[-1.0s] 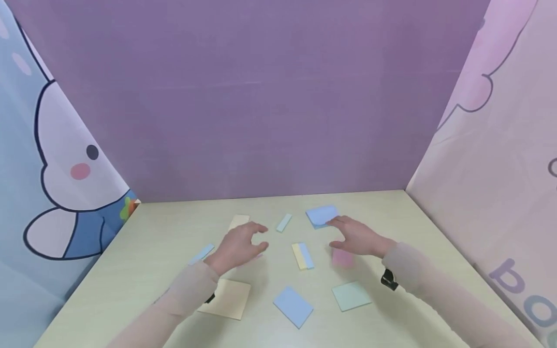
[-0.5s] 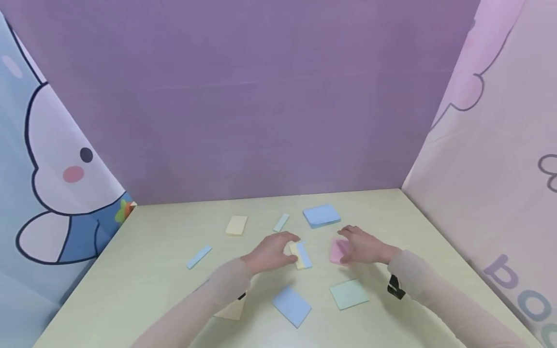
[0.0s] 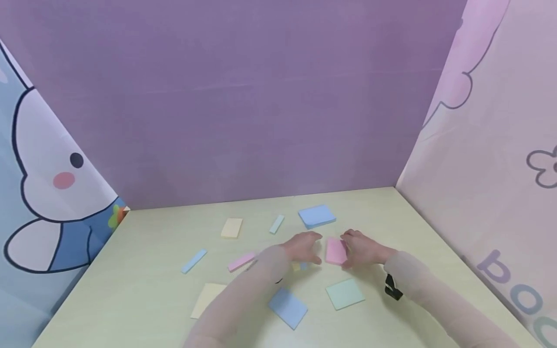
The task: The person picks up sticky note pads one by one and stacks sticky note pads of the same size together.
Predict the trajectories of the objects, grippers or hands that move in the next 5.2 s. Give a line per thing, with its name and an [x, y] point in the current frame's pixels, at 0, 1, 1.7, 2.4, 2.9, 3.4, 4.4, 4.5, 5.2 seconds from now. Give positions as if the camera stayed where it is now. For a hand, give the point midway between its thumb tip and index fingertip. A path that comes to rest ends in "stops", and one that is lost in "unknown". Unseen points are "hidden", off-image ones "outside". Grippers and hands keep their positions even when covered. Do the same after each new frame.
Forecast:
pink rectangular sticky note pad: [336, 251] [334, 251] [328, 252] stops
left hand: [319, 250] [326, 254] [321, 255] [317, 256] [317, 255] [317, 255] [306, 241] [297, 237] [223, 226]
right hand: [340, 253] [337, 256] [331, 255] [327, 256] stops

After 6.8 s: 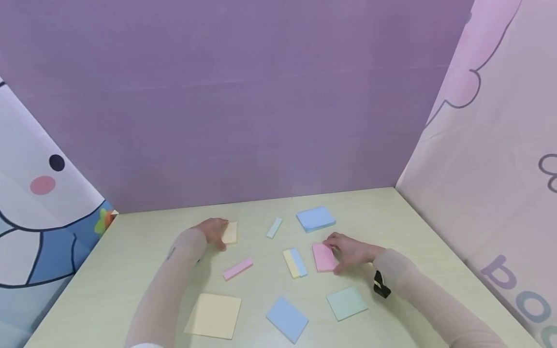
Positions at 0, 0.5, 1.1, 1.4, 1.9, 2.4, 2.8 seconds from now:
small pale yellow sticky note pad: [228, 233] [228, 235] [230, 234] [234, 232] [237, 232] [244, 233] [251, 234]
left hand: [225, 234] [225, 236] [226, 235] [231, 233] [233, 234] [240, 236] [246, 239]

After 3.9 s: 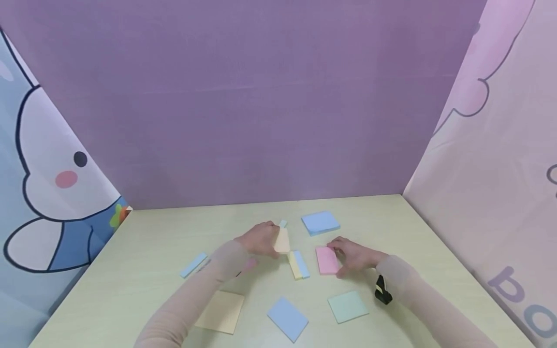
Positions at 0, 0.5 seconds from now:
small pale yellow sticky note pad: [281, 241] [292, 244]

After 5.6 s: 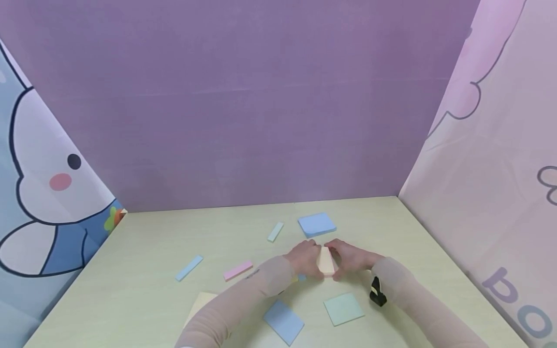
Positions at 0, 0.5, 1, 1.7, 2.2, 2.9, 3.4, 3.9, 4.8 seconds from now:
left hand: [320, 266] [315, 267] [318, 267] [320, 267] [319, 268] [318, 266] [319, 268] [313, 253] [250, 270]

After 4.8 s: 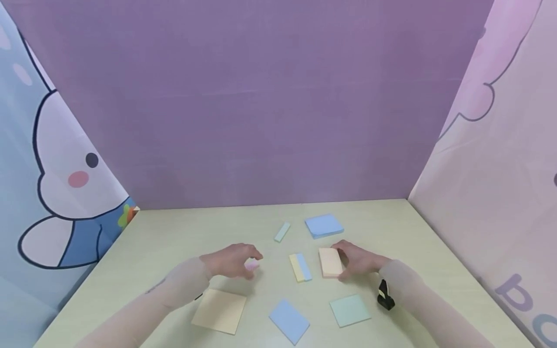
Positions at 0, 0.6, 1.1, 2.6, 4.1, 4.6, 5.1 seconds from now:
blue rectangular sticky note pad: [290, 322] [290, 322] [294, 320] [286, 309] stops
left hand: [256, 269] [277, 301] [290, 321] [281, 315] [280, 312] stops

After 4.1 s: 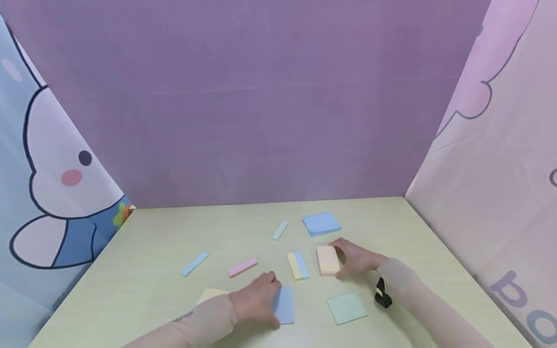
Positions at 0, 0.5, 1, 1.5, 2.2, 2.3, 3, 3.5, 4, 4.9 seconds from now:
blue rectangular sticky note pad: [283, 305] [283, 305] [283, 304] [283, 303] [283, 305] [283, 305] [284, 307] [285, 306] [288, 304] [297, 285]
left hand: [278, 310] [278, 308] [277, 308] [277, 307] [278, 311] [279, 311] [279, 313] [279, 313] [281, 308] [292, 286]

